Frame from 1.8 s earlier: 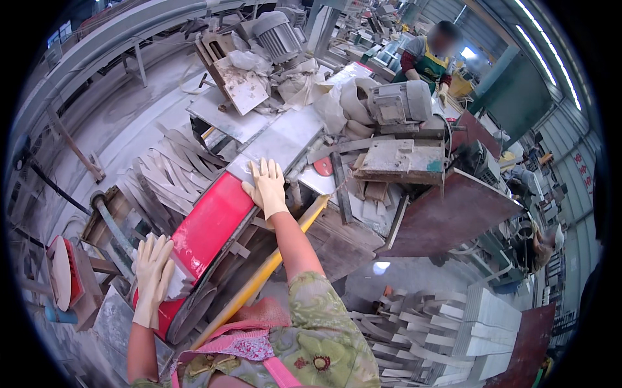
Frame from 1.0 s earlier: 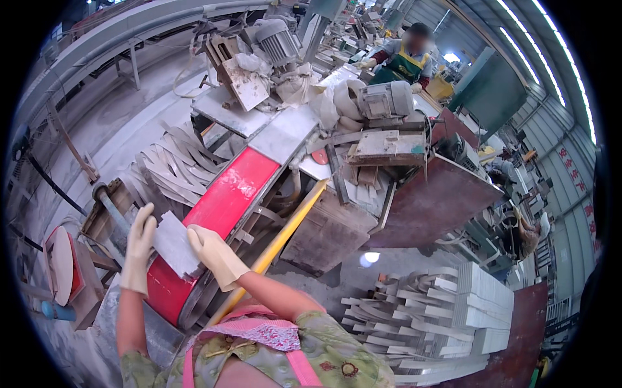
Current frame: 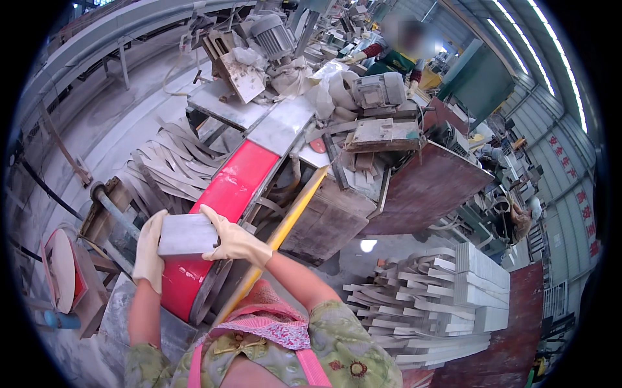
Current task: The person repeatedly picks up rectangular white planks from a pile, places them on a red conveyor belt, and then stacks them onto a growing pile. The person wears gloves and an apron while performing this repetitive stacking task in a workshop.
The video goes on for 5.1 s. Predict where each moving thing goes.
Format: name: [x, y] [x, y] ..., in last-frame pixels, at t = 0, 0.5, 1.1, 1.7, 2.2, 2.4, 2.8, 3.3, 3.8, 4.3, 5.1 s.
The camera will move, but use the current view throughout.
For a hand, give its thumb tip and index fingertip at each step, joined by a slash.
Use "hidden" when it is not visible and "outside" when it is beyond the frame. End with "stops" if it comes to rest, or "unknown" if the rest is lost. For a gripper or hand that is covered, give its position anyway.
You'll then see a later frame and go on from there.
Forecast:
small stack of white marble tiles: [188, 236] [188, 241] [179, 241] [204, 242] [344, 339] [370, 359] [403, 361] [441, 355] [479, 341] [487, 332] [469, 319]
left hand: [164, 225]/[165, 213] [182, 272]/[157, 221] [171, 262]/[152, 228] [179, 236]/[183, 236] [336, 330]/[334, 319] [363, 346]/[360, 337] [405, 352]/[398, 346] [459, 344]/[443, 347] [495, 331]/[482, 322] [502, 321]/[490, 318] [488, 309]/[475, 306]
right hand: [209, 259]/[208, 206] [210, 262]/[212, 205] [196, 265]/[202, 206] [241, 242]/[236, 248] [366, 357]/[362, 344] [393, 378]/[380, 368] [419, 381]/[403, 372] [446, 369]/[432, 359] [484, 353]/[471, 344] [493, 345]/[479, 336] [466, 334]/[449, 332]

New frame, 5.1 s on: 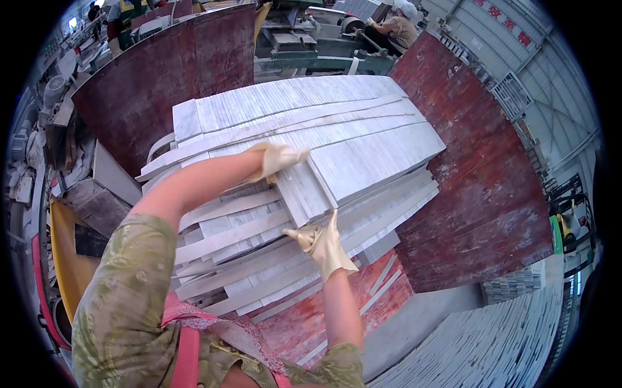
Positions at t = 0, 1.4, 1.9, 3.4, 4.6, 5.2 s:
small stack of white marble tiles: [304, 190] [299, 185] [297, 183] [300, 190] [302, 194] [292, 191]
left hand: [309, 155]/[295, 164] [262, 176]/[262, 156] stops
right hand: [337, 212]/[299, 226] [297, 200]/[331, 169] [291, 188]/[329, 170] [308, 190]/[341, 181] [347, 207]/[345, 208] [340, 197]/[360, 197]

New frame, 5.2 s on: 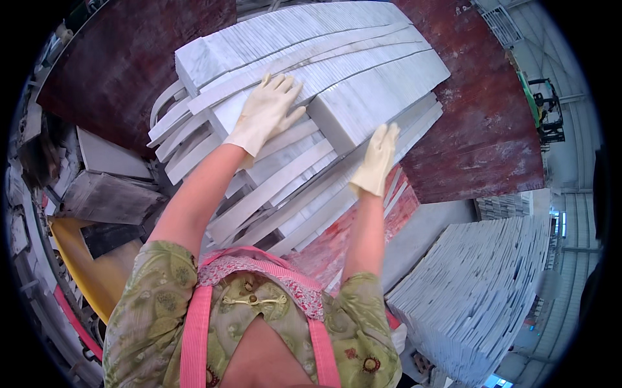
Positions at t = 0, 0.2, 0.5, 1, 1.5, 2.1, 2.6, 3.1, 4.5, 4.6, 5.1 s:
left hand: [301, 108]/[299, 87] [304, 109]/[301, 88] [298, 106]/[297, 84] [294, 107]/[294, 84] [295, 95]/[295, 74] [297, 85]/[300, 66] [338, 214]/[346, 204] [318, 288]/[311, 286] [334, 285]/[322, 282] [336, 291]/[325, 289] [335, 282]/[323, 281]
right hand: [384, 124]/[394, 122] [381, 82]/[399, 73] [345, 89]/[368, 85] [337, 110]/[359, 102] [327, 271]/[329, 269] [315, 315]/[314, 313] [297, 334]/[295, 335] [285, 363]/[285, 359] [339, 357]/[334, 355] [350, 359]/[346, 356] [385, 333]/[379, 330]

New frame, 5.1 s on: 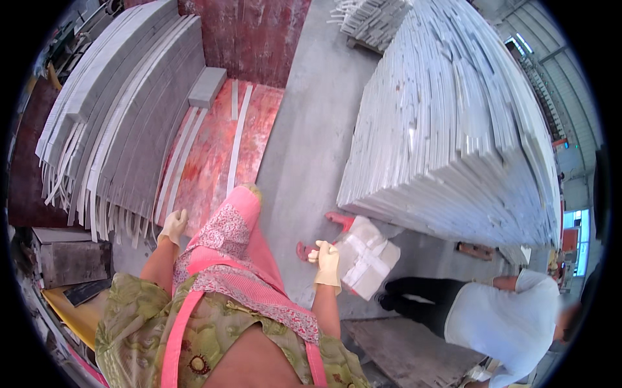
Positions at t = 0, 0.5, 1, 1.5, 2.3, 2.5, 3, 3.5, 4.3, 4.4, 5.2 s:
left hand: [186, 211]/[185, 219] [186, 153]/[187, 165] [190, 106]/[190, 119] [288, 22]/[284, 36] [491, 34]/[495, 40] [490, 40]/[493, 45] [490, 38]/[492, 42] [488, 40]/[489, 44] [478, 35]/[482, 36] [476, 34]/[480, 34] [478, 30]/[478, 32]
right hand: [324, 242]/[317, 243] [353, 107]/[356, 109] [503, 94]/[515, 109] [514, 94]/[520, 105] [516, 120]/[524, 129] [515, 120]/[523, 129] [515, 123]/[523, 133] [512, 120]/[520, 131] [509, 102]/[522, 122] [509, 101]/[523, 121] [510, 98]/[513, 115]

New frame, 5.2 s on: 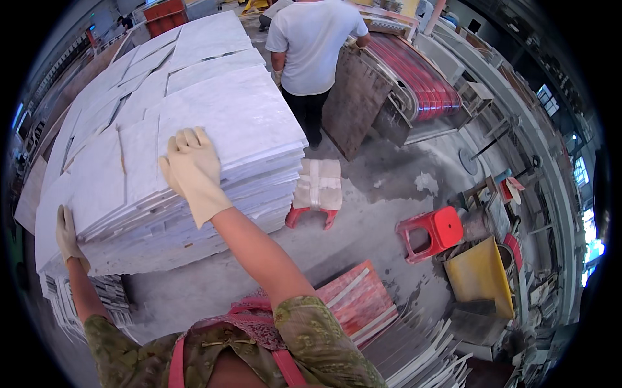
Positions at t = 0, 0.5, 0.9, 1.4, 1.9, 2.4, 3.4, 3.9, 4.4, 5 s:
left hand: [65, 209]/[63, 206] [68, 209]/[65, 206] [71, 201]/[71, 196] [66, 199]/[70, 194] [233, 268]/[237, 257] [298, 254]/[294, 255] [305, 223]/[302, 226] [319, 210]/[320, 209] [398, 209]/[394, 209] [441, 246]/[437, 246]
right hand: [165, 157]/[177, 146] [169, 156]/[179, 139] [178, 152]/[185, 141] [342, 343]/[343, 343] [367, 344]/[365, 344] [374, 336]/[368, 341] [388, 293]/[383, 295] [374, 287]/[375, 290] [395, 299]/[391, 300] [408, 320]/[404, 318]

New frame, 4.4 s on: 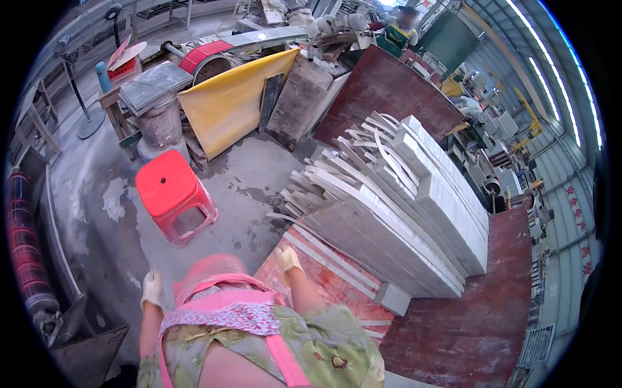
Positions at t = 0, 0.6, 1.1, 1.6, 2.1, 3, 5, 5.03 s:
left hand: [158, 274]/[160, 276] [190, 187]/[191, 192] [221, 137]/[222, 144] [364, 46]/[386, 42] [349, 33]/[367, 25] [210, 49]/[209, 54] [235, 43]/[232, 48] [238, 42]/[237, 47]
right hand: [279, 251]/[279, 253] [312, 238]/[308, 241] [310, 176]/[304, 176] [313, 142]/[308, 145] [317, 128]/[312, 130] [225, 54]/[230, 50] [246, 42]/[245, 46] [246, 40]/[244, 45]

